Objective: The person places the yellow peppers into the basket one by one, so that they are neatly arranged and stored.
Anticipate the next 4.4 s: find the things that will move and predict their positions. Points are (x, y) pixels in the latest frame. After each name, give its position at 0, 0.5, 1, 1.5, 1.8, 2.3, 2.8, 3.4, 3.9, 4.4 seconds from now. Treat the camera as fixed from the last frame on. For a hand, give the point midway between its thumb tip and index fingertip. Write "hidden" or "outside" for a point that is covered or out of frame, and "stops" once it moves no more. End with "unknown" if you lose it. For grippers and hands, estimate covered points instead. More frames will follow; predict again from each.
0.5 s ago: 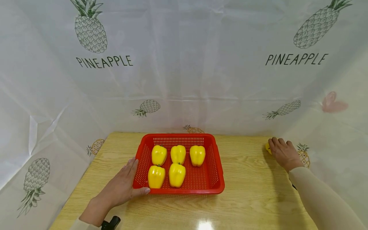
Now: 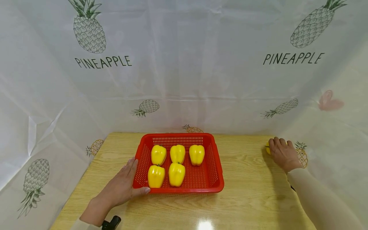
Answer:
yellow bell pepper: (271, 149) (263, 149) (244, 150) (237, 153) (235, 154) (235, 157) (235, 160) stops
right hand: (278, 150) (269, 151) (248, 152) (242, 154) (240, 156) (240, 160) (239, 166) (240, 161) (238, 163) (237, 164)

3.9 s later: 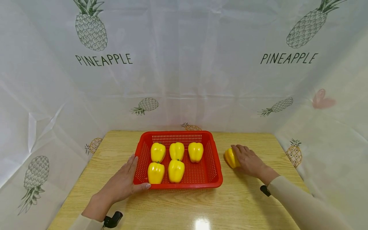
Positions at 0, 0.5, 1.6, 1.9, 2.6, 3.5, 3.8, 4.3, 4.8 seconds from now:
yellow bell pepper: (232, 158) (232, 158) (227, 144) (214, 145) (200, 160) (198, 168) stops
right hand: (236, 159) (235, 160) (229, 146) (216, 148) (201, 164) (199, 172) stops

